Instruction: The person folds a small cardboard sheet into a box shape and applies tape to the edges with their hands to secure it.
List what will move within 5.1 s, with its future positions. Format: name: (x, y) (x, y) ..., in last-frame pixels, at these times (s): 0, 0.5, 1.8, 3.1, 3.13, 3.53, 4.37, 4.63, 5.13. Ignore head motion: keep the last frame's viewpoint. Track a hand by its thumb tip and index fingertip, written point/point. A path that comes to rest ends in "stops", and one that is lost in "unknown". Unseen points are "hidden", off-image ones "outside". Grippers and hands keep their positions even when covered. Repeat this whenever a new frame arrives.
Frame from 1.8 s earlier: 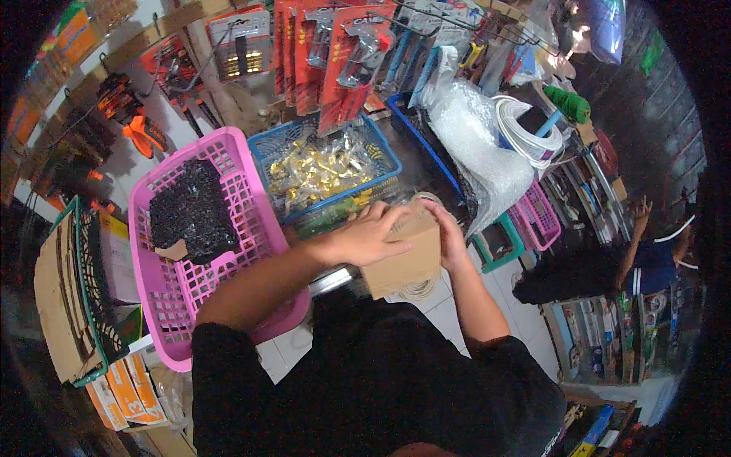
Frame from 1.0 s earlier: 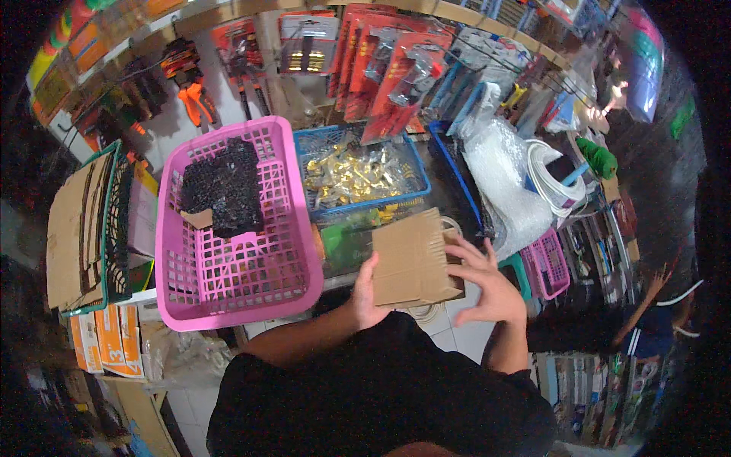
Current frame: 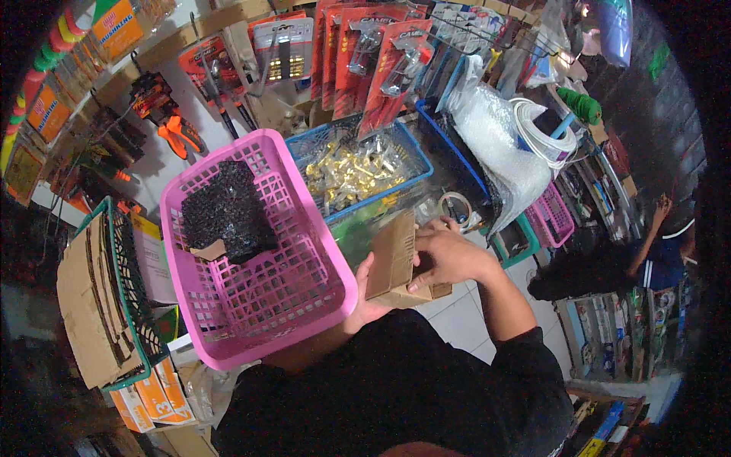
small brown cardboard box: (397, 263) (401, 271) (399, 262) (395, 253) (395, 252) (401, 248) (392, 230) stops
left hand: (372, 253)/(404, 246) (375, 257)/(405, 258) (372, 259)/(395, 251) (387, 260)/(375, 238) (387, 259)/(375, 238) (385, 252)/(378, 233) (385, 232)/(353, 225) (390, 235)/(357, 218) (403, 264)/(399, 241)
right hand: (413, 293)/(423, 264) (414, 241)/(423, 243) (420, 281)/(425, 255) (411, 268)/(415, 245) (412, 267)/(415, 244) (415, 270)/(419, 237) (407, 245)/(409, 218) (405, 245)/(408, 218) (445, 231)/(448, 219)

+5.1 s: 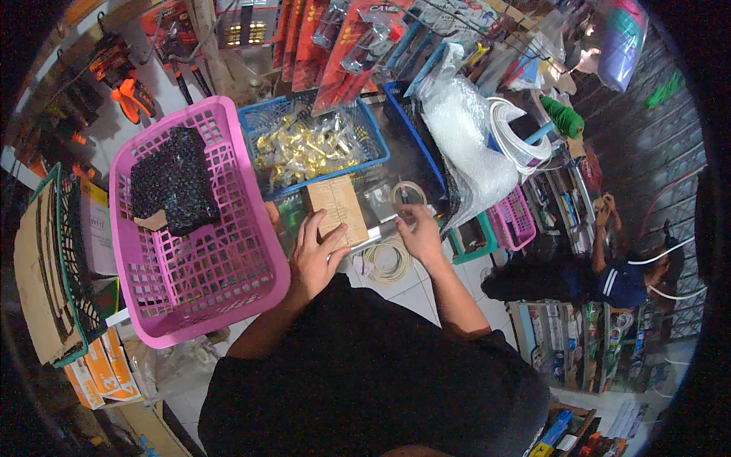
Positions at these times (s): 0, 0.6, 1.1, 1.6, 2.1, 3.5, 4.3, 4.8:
roll of clear tape: (409, 198) (408, 197) (405, 241) (363, 298) (342, 303) (336, 314) (337, 322) (340, 319)
dark-handled scissors: hidden hidden (409, 205) (409, 205) (409, 205) (409, 205) (408, 196) (409, 238)
left hand: (347, 251)/(345, 226) (374, 333)/(377, 321) (370, 303)/(371, 297) (355, 290)/(358, 277) (343, 289)/(341, 282) (336, 266)/(337, 264) (338, 273)/(339, 270) (341, 267)/(341, 266)
right hand: (397, 221)/(402, 209) (404, 213)/(408, 208) (411, 246)/(408, 245) (367, 308)/(366, 307) (343, 314)/(347, 311) (341, 346)/(343, 339) (410, 207)/(418, 197) (411, 248)/(409, 245)

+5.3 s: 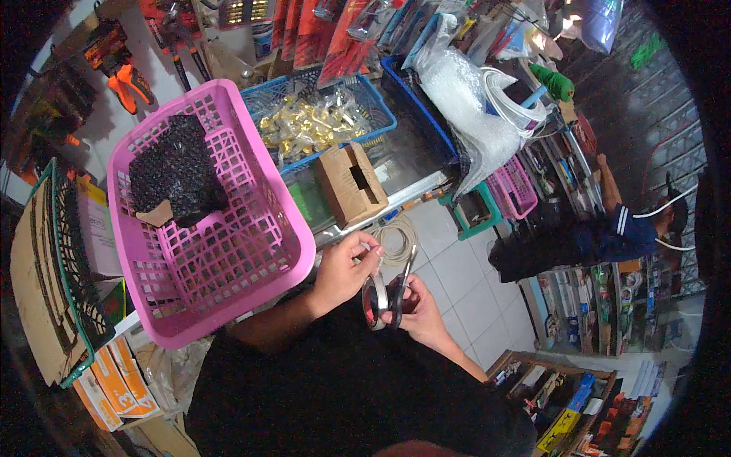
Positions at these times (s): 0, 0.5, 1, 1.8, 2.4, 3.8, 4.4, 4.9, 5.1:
roll of clear tape: (375, 302) (372, 304) (372, 314) stops
dark-handled scissors: (401, 286) (400, 289) (403, 294) (430, 289) (417, 282) stops
left hand: (380, 251)/(376, 249) (373, 249)/(371, 245) (377, 254)/(377, 251) (393, 258)/(388, 258) (383, 256)/(380, 255) stops
right hand: (381, 314)/(393, 285) (381, 311)/(395, 280) (390, 322)/(399, 284) (449, 311)/(434, 276) (437, 303)/(419, 272) stops

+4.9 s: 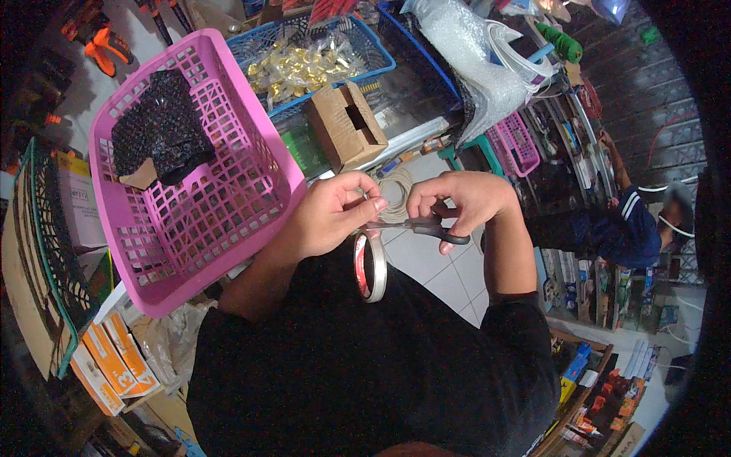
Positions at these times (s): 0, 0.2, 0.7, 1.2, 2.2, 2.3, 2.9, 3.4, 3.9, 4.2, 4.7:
roll of clear tape: (370, 266) (370, 268) (370, 266) (368, 264) (379, 238) (381, 237) (385, 241) (379, 243) (391, 241) (434, 193) (412, 109)
dark-handled scissors: (420, 226) (420, 226) (418, 223) (418, 222) (412, 104) (414, 103) (410, 111) stops
small strip of clear tape: hidden hidden hidden hidden hidden hidden hidden hidden hidden (381, 216) (364, 250)
left hand: (381, 204)/(379, 203) (381, 204)/(381, 202) (379, 203)/(378, 204) (376, 201)/(375, 202) (362, 187)/(362, 186) (362, 185)/(362, 184) (373, 195)/(372, 192) (377, 204)/(375, 200) (388, 205)/(384, 200) (374, 243)/(371, 233) (353, 272)/(354, 261)
right hand: (442, 255)/(420, 221) (440, 253)/(419, 219) (436, 248)/(414, 219) (437, 247)/(417, 222) (407, 116)/(417, 109) (408, 117)/(418, 109) (405, 121)/(416, 120) (393, 259)/(383, 258) (404, 259)/(398, 252) (433, 203)/(429, 202) (415, 132)/(423, 127)

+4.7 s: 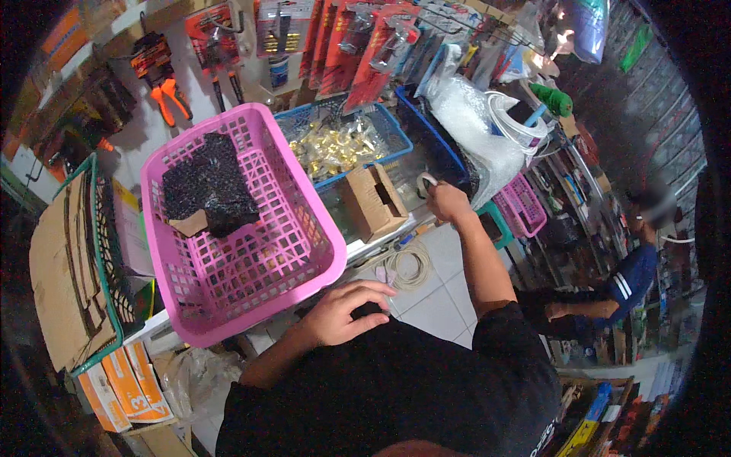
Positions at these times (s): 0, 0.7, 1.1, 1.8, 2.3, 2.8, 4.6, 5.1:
small strip of clear tape: (392, 300) (410, 292) (404, 296) (401, 298) (416, 263) (424, 229) (409, 202) (407, 200)
left hand: (382, 319)/(383, 310) (405, 303)/(402, 289) (403, 305)/(400, 290) (401, 307)/(402, 291) (403, 276)/(401, 253) (387, 236)/(373, 205) (384, 221)/(373, 197) (382, 217)/(372, 195)
right hand: (429, 205)/(436, 200) (419, 285)/(413, 294) (413, 296)/(407, 300) (407, 298)/(401, 299) (425, 259)/(422, 262) (433, 224)/(429, 225) (420, 196)/(417, 196) (419, 195)/(415, 196)

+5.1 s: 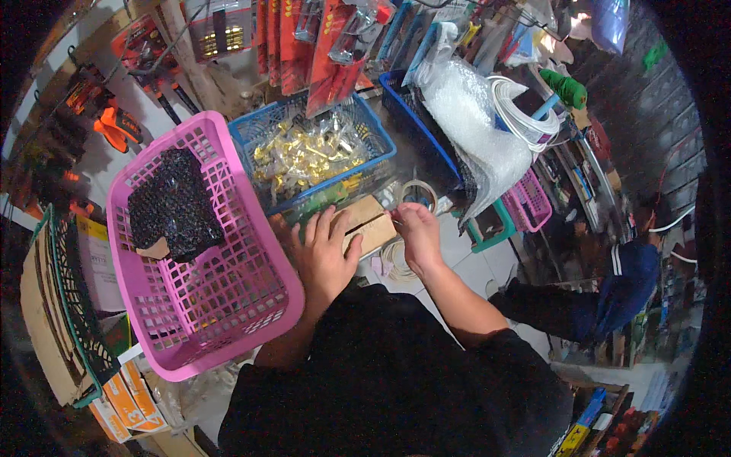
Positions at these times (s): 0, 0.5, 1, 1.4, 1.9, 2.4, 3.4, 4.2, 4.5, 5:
small strip of clear tape: (389, 213) (394, 219) (391, 223) (388, 223) (384, 222) stops
left hand: (357, 237)/(345, 212) (357, 235)/(351, 211) (370, 244)/(354, 211) stops
right hand: (404, 206)/(400, 207) (406, 220)/(403, 218) (403, 218)/(399, 216) (401, 219)/(396, 217) (390, 221)/(388, 221) (386, 222)/(386, 223) (381, 222)/(385, 224) (383, 220)/(380, 222) (383, 217)/(379, 215) (391, 218)/(387, 215)

